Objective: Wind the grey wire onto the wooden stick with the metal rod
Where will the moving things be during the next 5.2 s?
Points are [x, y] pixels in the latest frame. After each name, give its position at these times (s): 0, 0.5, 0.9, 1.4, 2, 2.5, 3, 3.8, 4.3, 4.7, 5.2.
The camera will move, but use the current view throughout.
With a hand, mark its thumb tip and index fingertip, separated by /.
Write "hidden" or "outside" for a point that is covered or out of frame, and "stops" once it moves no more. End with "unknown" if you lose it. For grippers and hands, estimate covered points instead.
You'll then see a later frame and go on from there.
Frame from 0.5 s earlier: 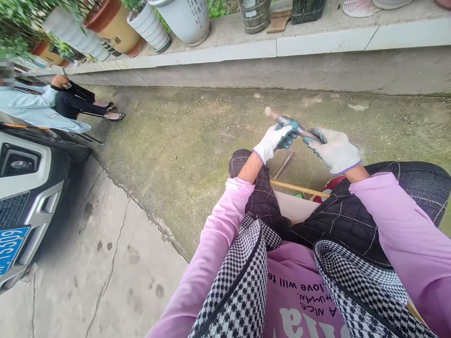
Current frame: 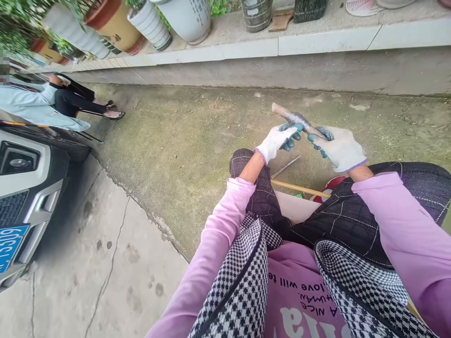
left hand: [307, 123]/[300, 129] [308, 118]/[298, 129] [308, 121]/[299, 129] [305, 123]/[298, 131] [303, 120]/[294, 130] [309, 118]/[297, 130] [306, 121]/[298, 130] [303, 121]/[295, 129] [305, 127]/[297, 133] [309, 121]/[299, 131] [302, 137]/[304, 137]
right hand: [302, 136]/[306, 140] [303, 133]/[308, 145] [308, 141]/[310, 141] [299, 133]/[311, 143] [296, 137]/[304, 148] [304, 138]/[308, 144] [304, 140]/[308, 142] [297, 139]/[305, 141] [299, 141]/[310, 145] [301, 134]/[309, 147] [311, 138]/[314, 135]

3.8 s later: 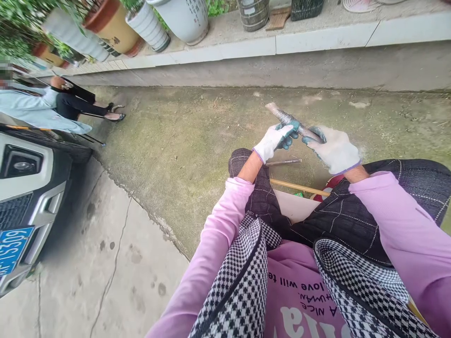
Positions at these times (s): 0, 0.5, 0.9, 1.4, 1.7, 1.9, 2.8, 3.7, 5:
wooden stick wound with grey wire: [295, 125] [296, 127] [300, 129] [301, 119] [311, 139] [312, 157] [300, 117] [305, 110] [302, 115]
thin brown rod with some wire: [284, 162] [283, 166] [283, 162] [283, 162] [286, 162] [287, 162] [294, 162] [291, 163] [290, 164]
left hand: [302, 120]/[294, 128] [304, 126]/[296, 132] [307, 120]/[298, 130] [301, 137]/[302, 136] [296, 146]/[295, 150] [296, 154]/[300, 156] [309, 125]/[303, 133] [298, 124]/[304, 128] [298, 128]/[300, 126]
right hand: [296, 139]/[304, 140] [298, 140]/[310, 144] [300, 134]/[307, 146] [310, 137]/[314, 134] [325, 147]/[328, 144] [323, 152]/[328, 151] [303, 136]/[312, 130] [306, 131]/[318, 127] [300, 134]/[309, 130]

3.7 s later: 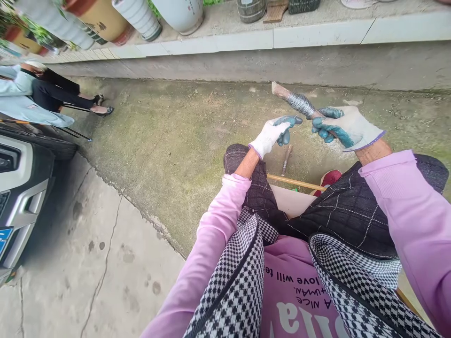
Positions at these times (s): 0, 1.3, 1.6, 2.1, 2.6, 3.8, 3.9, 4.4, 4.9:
wooden stick wound with grey wire: [302, 105] [299, 111] [298, 110] [302, 112] hidden [301, 157] [301, 151] [298, 117] [304, 154]
thin brown rod with some wire: [287, 160] [286, 161] [287, 160] [287, 159] [279, 154] [282, 152] [284, 154] [293, 163] [282, 152]
left hand: [295, 119]/[301, 124] [294, 124]/[297, 122] [295, 123]/[298, 125] [296, 131]/[294, 135] [291, 140]/[293, 142] [288, 142]/[293, 142] [289, 140]/[294, 140] [294, 138]/[299, 140] [288, 142]/[291, 143]
right hand: [303, 127]/[314, 122] [297, 129]/[306, 126] [296, 128]/[306, 125] [311, 128]/[313, 126] unknown

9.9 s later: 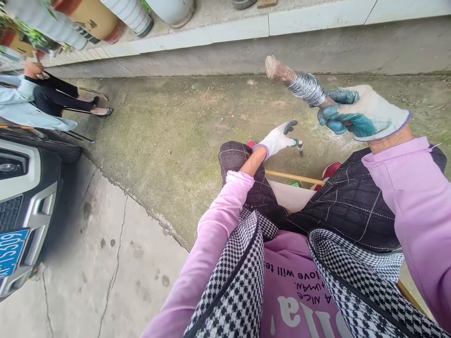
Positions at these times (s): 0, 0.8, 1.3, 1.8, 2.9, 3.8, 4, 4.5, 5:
wooden stick wound with grey wire: [308, 89] [315, 83] [308, 108] [297, 146] [298, 152] [300, 103] [299, 104] [305, 99] [303, 137]
thin brown rod with some wire: [300, 147] [281, 154] [281, 156] hidden [280, 149] [282, 150] [281, 148] [284, 150] [278, 152]
left hand: [295, 144]/[298, 124] [287, 118]/[294, 117] [290, 134]/[294, 136] [288, 132]/[293, 133] [289, 128]/[288, 127] [290, 128]/[294, 127] [295, 129]/[295, 130] [297, 130]/[298, 130] [284, 134]/[287, 131]
right hand: [314, 121]/[322, 111] [316, 116]/[320, 106] [322, 118]/[324, 118] [314, 154]/[311, 148] [317, 156]/[317, 151] [309, 125]/[313, 116] [309, 125]/[313, 116] [317, 118]/[315, 114] [317, 141]/[316, 141]

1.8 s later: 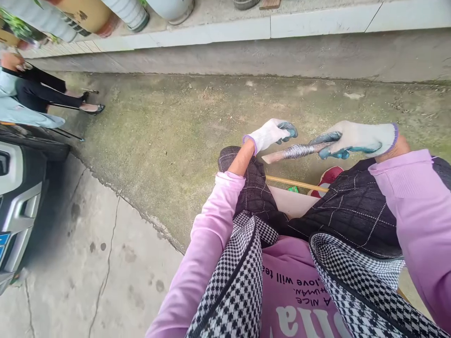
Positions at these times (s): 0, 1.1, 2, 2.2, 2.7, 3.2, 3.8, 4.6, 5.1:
wooden stick wound with grey wire: [298, 151] [299, 157] [302, 109] [301, 110] [306, 104] [303, 142] [294, 118] [293, 130] [292, 137]
left hand: [289, 137]/[294, 138] [290, 133]/[289, 132] [291, 133]/[295, 132] [296, 134]/[296, 135] [298, 135]/[299, 135] [285, 138]/[288, 136] [295, 134]/[294, 135] [285, 140]/[288, 138] [287, 131]/[286, 131]
right hand: [315, 160]/[312, 153] [317, 162]/[317, 157] [311, 131]/[315, 123] [310, 131]/[314, 122] [318, 124]/[316, 120] [317, 147]/[315, 146] [308, 135]/[308, 128] unknown

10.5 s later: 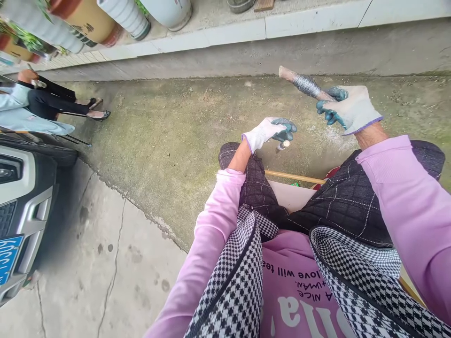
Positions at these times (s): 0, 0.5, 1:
wooden stick wound with grey wire: [307, 86] [300, 151] [289, 115]
thin brown rod with some wire: [283, 146] [285, 151] [287, 156]
left hand: [294, 131]/[292, 130] [281, 141]/[283, 141] [293, 123]/[288, 125]
right hand: [317, 108]/[314, 105] [318, 149]/[316, 151] [300, 133]/[300, 125]

